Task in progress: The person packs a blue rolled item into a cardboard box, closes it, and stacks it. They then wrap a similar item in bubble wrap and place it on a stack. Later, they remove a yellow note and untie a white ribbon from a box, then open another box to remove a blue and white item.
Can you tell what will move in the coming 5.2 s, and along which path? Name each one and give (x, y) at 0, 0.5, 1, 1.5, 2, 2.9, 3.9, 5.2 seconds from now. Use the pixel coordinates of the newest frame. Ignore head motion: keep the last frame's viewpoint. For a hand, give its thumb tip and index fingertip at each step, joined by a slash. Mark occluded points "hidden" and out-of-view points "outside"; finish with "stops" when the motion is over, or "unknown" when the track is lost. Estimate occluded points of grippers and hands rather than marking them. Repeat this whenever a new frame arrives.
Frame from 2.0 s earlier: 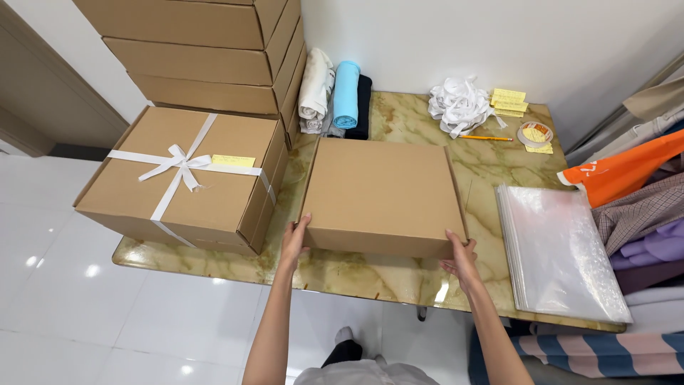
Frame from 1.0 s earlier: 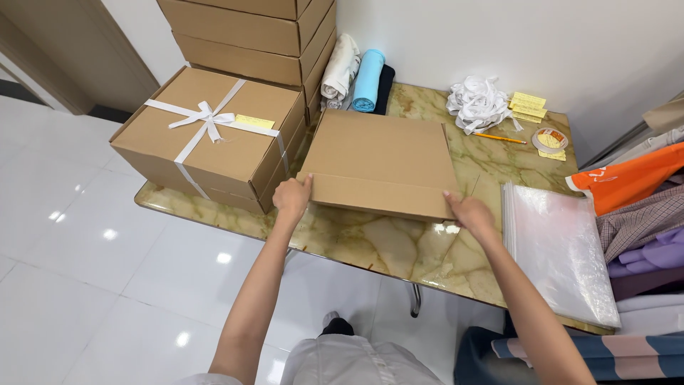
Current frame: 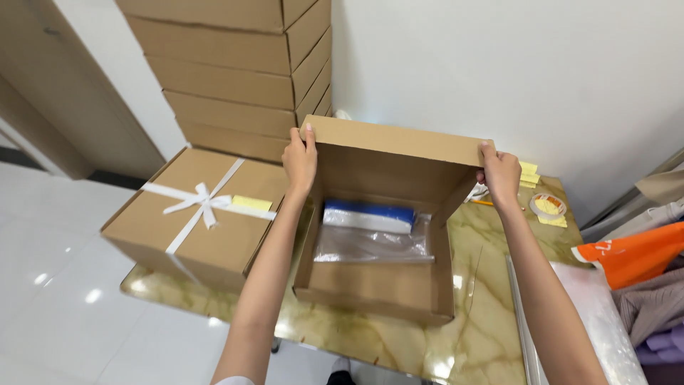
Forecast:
brown cardboard box with hinged lid: (385, 219) (384, 206) (383, 196) (376, 197) (379, 203) (379, 213) (381, 212) (388, 215)
blue and white roll in clear plastic bag: (372, 230) (372, 230) (372, 230) (372, 230) (372, 230) (371, 249) (370, 247) (289, 226)
left hand: (309, 129)/(305, 139) (319, 117)/(311, 125) (323, 133)/(322, 139) (331, 142)/(327, 151) (331, 230)/(324, 234) (354, 277)/(335, 253) (374, 264)/(381, 258) (275, 216)/(279, 213)
right hand: (485, 147)/(479, 171) (477, 99)/(472, 115) (441, 114)/(443, 116) (441, 137)/(438, 135) (428, 243)/(431, 233) (441, 267)/(435, 249) (445, 268)/(438, 251) (444, 273)/(438, 257)

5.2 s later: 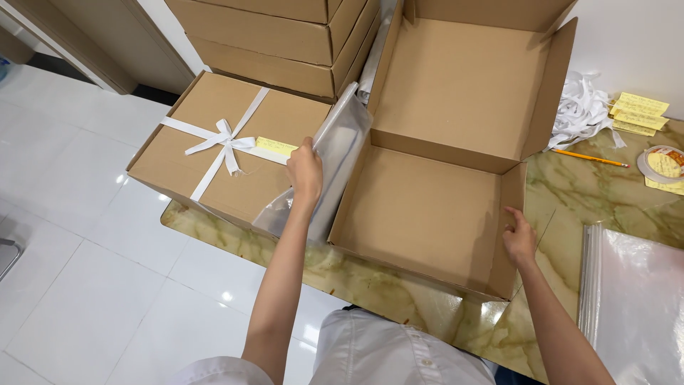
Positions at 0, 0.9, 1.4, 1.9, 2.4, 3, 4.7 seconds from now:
brown cardboard box with hinged lid: (447, 150) (451, 152) (455, 156) (451, 156) (451, 156) (452, 147) (443, 231)
blue and white roll in clear plastic bag: (326, 166) (329, 168) (323, 175) (317, 176) (312, 174) (322, 169) (322, 169)
left hand: (309, 154)/(315, 150) (368, 163)/(356, 153) (352, 171)/(352, 158) (350, 175)/(359, 149) (351, 167)/(349, 153) (350, 103)/(362, 119) (362, 179)/(365, 181)
right hand: (508, 227)/(504, 207) (512, 228)/(508, 210) (523, 232)/(516, 213) (526, 229)/(518, 215) (533, 227)/(523, 214) (522, 223)/(511, 212) (579, 238)/(561, 220)

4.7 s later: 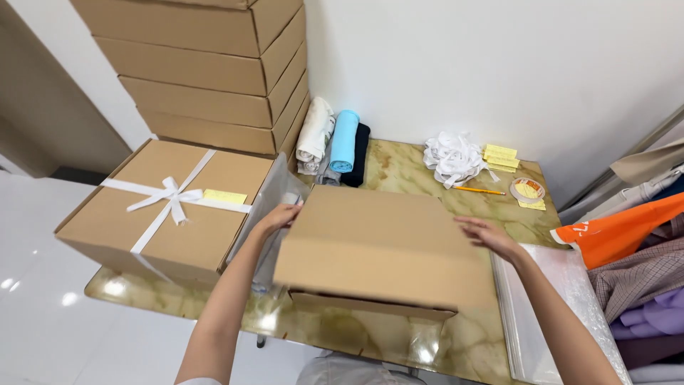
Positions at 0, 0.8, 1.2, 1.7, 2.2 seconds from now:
left hand: (304, 209)/(306, 212) (301, 268)/(285, 255) (293, 255)/(284, 263) (285, 240)/(279, 258) (289, 252)/(290, 263)
right hand: (466, 227)/(454, 218) (436, 281)/(449, 279) (431, 278)/(431, 295) (424, 268)/(442, 290) (438, 276)/(445, 291)

